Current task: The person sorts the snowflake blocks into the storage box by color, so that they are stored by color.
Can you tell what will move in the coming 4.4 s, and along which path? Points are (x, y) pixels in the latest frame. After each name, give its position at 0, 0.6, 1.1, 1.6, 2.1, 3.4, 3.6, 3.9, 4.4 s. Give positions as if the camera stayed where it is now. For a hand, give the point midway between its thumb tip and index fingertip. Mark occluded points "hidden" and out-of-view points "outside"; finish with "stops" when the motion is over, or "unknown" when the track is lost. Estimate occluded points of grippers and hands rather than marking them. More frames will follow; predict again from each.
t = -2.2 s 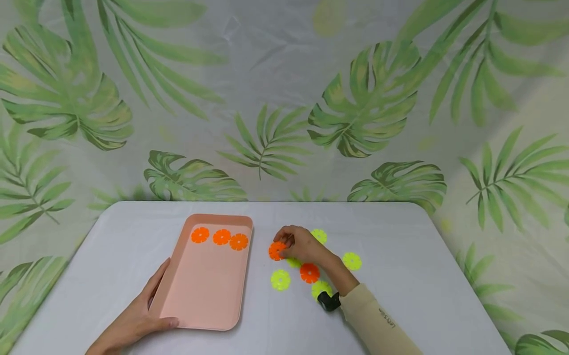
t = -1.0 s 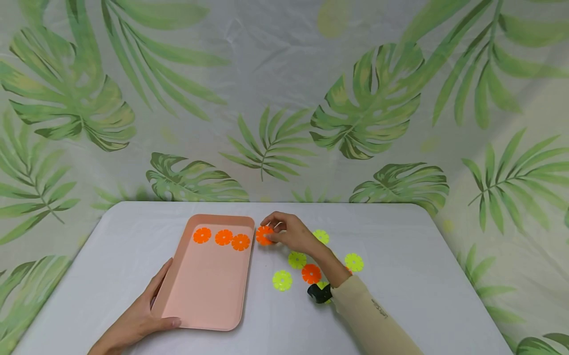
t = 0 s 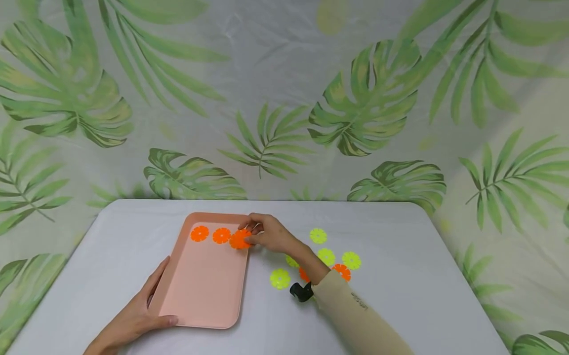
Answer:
orange snowflake block: (244, 238) (230, 245) (229, 253) (235, 251) (239, 254) stops
right hand: (247, 235) (235, 240) (233, 248) (238, 245) (240, 240) (281, 230) (288, 233) (295, 239) (300, 251)

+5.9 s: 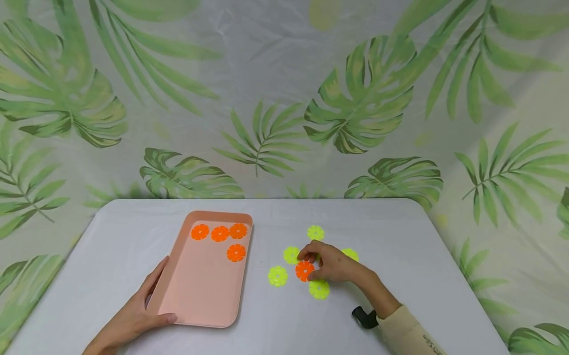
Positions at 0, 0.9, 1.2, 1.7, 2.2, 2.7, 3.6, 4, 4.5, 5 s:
orange snowflake block: (305, 271) (305, 270) (299, 263) (290, 258) (280, 252) (267, 245) (240, 238) (229, 239) (221, 244) (218, 247)
right hand: (307, 268) (306, 268) (302, 261) (292, 254) (284, 247) (274, 240) (246, 236) (237, 237) (228, 240) (225, 242)

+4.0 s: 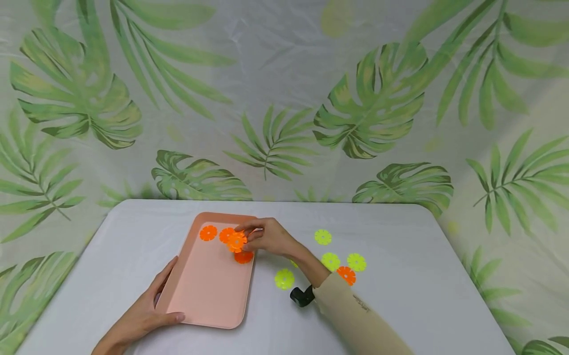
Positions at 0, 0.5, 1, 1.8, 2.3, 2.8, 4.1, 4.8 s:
orange snowflake block: (236, 242) (228, 246) (226, 249) (224, 250) stops
right hand: (244, 240) (235, 243) (232, 245) (231, 246) (230, 247) (240, 231) (296, 228) (317, 238)

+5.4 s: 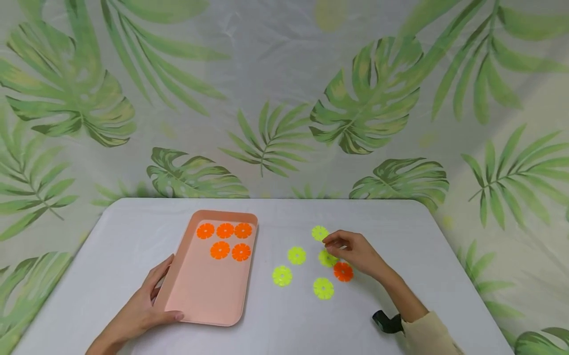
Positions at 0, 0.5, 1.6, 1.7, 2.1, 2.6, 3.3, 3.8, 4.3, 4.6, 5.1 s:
orange snowflake block: (343, 271) (343, 271) (343, 272) (344, 272) (342, 266) (330, 266) (306, 252) (289, 243) (276, 243) (269, 243) (257, 241)
right hand: (328, 246) (340, 259) (344, 273) (344, 273) (341, 268) (329, 265) (307, 252) (292, 240) (279, 237) (271, 238) (262, 236)

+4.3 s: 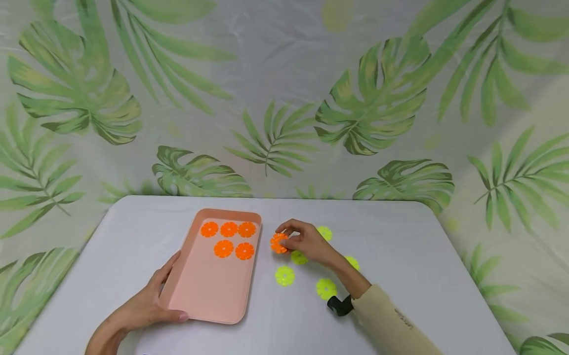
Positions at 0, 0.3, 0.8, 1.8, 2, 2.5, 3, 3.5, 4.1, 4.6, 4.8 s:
orange snowflake block: (279, 243) (272, 242) (261, 240) (230, 239) (224, 241) (214, 245) (207, 247) (205, 247) stops
right hand: (282, 237) (275, 238) (266, 235) (235, 235) (230, 238) (221, 239) (214, 243) (210, 244) (210, 245) (211, 245) (220, 237)

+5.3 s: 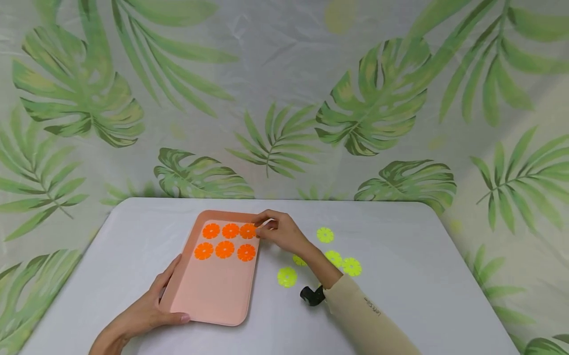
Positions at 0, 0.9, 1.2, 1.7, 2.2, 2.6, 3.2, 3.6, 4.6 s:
neon yellow snowflake block: (299, 259) (299, 259) (299, 259) (299, 259) (299, 259) (302, 256) (302, 255) (295, 253) (275, 244)
right hand: (258, 227) (294, 235) (301, 238) (307, 245) (305, 253) (304, 254) (303, 254) (298, 250) (279, 240)

